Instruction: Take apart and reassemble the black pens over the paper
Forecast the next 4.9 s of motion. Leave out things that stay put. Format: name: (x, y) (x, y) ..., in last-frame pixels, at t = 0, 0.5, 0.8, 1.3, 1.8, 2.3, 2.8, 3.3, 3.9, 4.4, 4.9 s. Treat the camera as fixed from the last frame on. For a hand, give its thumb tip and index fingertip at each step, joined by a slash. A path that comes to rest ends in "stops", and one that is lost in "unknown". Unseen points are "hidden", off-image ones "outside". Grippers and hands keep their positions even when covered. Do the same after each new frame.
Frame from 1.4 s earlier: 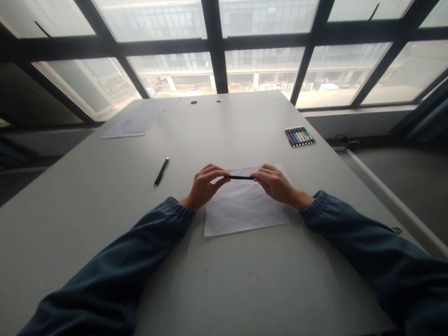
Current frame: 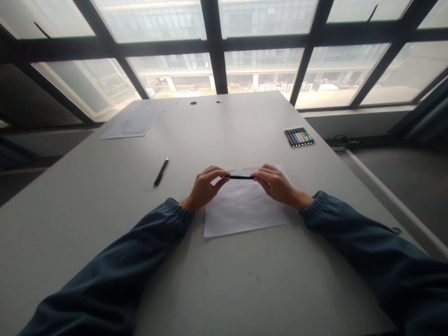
left hand: (230, 179)/(230, 176) (224, 173)/(223, 185) (228, 176)/(224, 187) (230, 180)/(230, 178) (229, 179)/(229, 169) (229, 178)/(224, 190) (231, 181)/(229, 180) (232, 181)/(230, 176) (230, 180)/(227, 185) (230, 179)/(229, 178) (222, 170)/(221, 169)
right hand: (255, 179)/(249, 179) (255, 180)/(249, 179) (255, 180)/(249, 180) (256, 179)/(250, 179) (255, 178)/(249, 178) (255, 180)/(249, 179) (254, 180)/(249, 179) (256, 179)/(251, 180) (255, 181)/(249, 181) (256, 177)/(251, 176) (260, 171)/(256, 172)

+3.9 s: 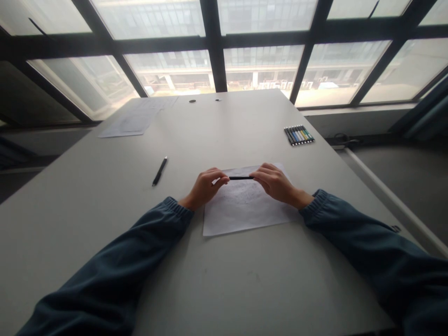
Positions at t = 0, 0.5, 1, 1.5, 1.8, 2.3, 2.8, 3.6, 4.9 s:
black pen: (242, 177) (242, 176) (239, 170) (238, 169) (248, 159) (286, 142) (284, 145) (284, 140) (287, 137)
left hand: (230, 178)/(227, 184) (230, 178)/(228, 176) (221, 169)/(220, 168) (219, 168)/(219, 168) (216, 166)/(216, 156) (224, 173)/(226, 168) (225, 174)/(227, 171) stops
right hand: (255, 180)/(249, 180) (256, 176)/(250, 175) (260, 170)/(255, 171) (258, 173)/(256, 174) (268, 161)/(267, 164) (299, 148)/(299, 151) (292, 154)/(293, 156) (291, 149)/(290, 150) (292, 146)/(293, 148)

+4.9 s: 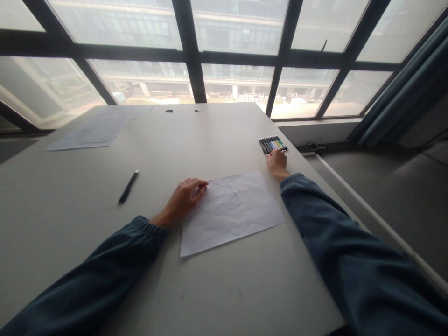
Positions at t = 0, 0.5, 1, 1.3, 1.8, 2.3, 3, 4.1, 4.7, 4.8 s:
black pen: (128, 188) (128, 188) (128, 188) (128, 188) (128, 188) (147, 186) (180, 184) (221, 181) stops
left hand: (206, 188)/(208, 186) (206, 188)/(209, 186) (207, 193)/(209, 187) (206, 194)/(208, 188) (182, 176)/(184, 173) (138, 176)/(132, 173) (183, 168)/(184, 166) (205, 185)/(202, 181) stops
right hand: (268, 155)/(269, 157) (269, 155)/(270, 157) (268, 156)/(268, 159) (250, 165)/(245, 165) (243, 177)/(236, 178) (242, 174)/(236, 175) (242, 174)/(237, 175) (240, 176)/(242, 178) stops

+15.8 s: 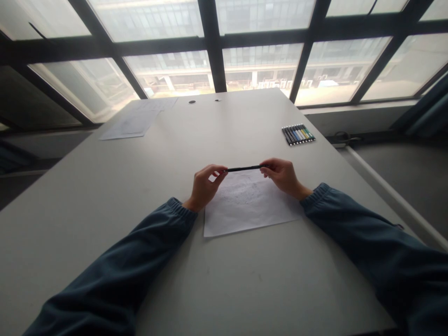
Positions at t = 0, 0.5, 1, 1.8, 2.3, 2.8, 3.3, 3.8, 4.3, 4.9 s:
left hand: (227, 172)/(227, 170) (226, 172)/(225, 171) (225, 173)/(226, 172) (225, 174)/(227, 177) (225, 174)/(225, 181) (227, 172)/(229, 169) (229, 173)/(227, 172) (229, 173)/(226, 173) (226, 172)/(227, 184) (232, 177)/(229, 174)

